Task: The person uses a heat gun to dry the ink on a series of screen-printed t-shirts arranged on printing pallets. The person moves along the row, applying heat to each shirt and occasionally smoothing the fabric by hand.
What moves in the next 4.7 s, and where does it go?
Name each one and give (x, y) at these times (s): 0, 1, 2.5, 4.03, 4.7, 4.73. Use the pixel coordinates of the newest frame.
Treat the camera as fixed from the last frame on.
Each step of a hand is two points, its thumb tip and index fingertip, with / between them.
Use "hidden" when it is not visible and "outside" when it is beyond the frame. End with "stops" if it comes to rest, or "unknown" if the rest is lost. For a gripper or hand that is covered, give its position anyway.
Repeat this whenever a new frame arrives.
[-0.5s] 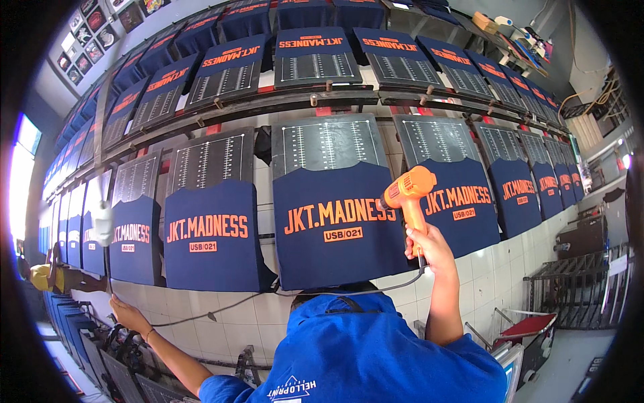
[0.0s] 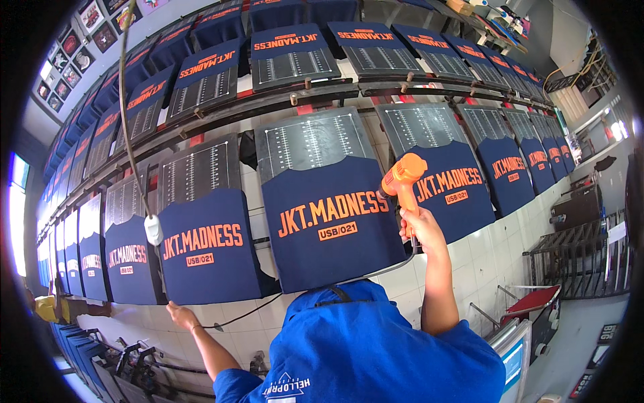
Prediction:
orange heat gun: (404, 180) (402, 185) (376, 178) (353, 183) stops
power cord with white plug socket: (153, 230) (186, 215) (178, 224) (181, 224) (186, 221) (186, 221)
left hand: (169, 303)/(170, 304) (189, 296)/(180, 300) (191, 300)/(193, 305) stops
right hand: (402, 211)/(402, 216) (402, 220)/(403, 224) (379, 214)/(380, 216) (361, 218)/(362, 219) (362, 227)/(363, 227) (360, 226)/(361, 226)

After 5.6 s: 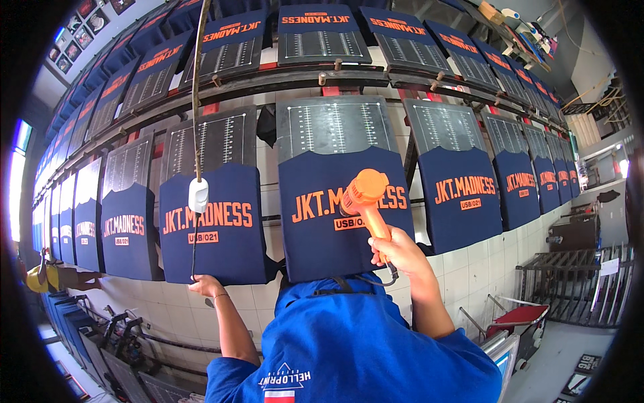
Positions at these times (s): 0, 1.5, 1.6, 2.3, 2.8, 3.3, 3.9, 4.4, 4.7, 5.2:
orange heat gun: (366, 197) (348, 198) (344, 199) (332, 178) (315, 183) (317, 202) (300, 203) (307, 181) (300, 202) (350, 212)
power cord with white plug socket: (198, 194) (208, 190) (208, 188) (211, 188) (214, 188) (214, 188) (216, 188) (215, 188) (214, 188) (209, 191)
right hand: (371, 240)/(371, 239) (353, 242)/(355, 241) (351, 244)/(354, 243) (337, 219)/(338, 219) (324, 226)/(327, 226) (332, 244)/(338, 245) (315, 248)/(321, 246) (316, 225)/(320, 223) (318, 245)/(321, 242) (364, 254)/(368, 252)

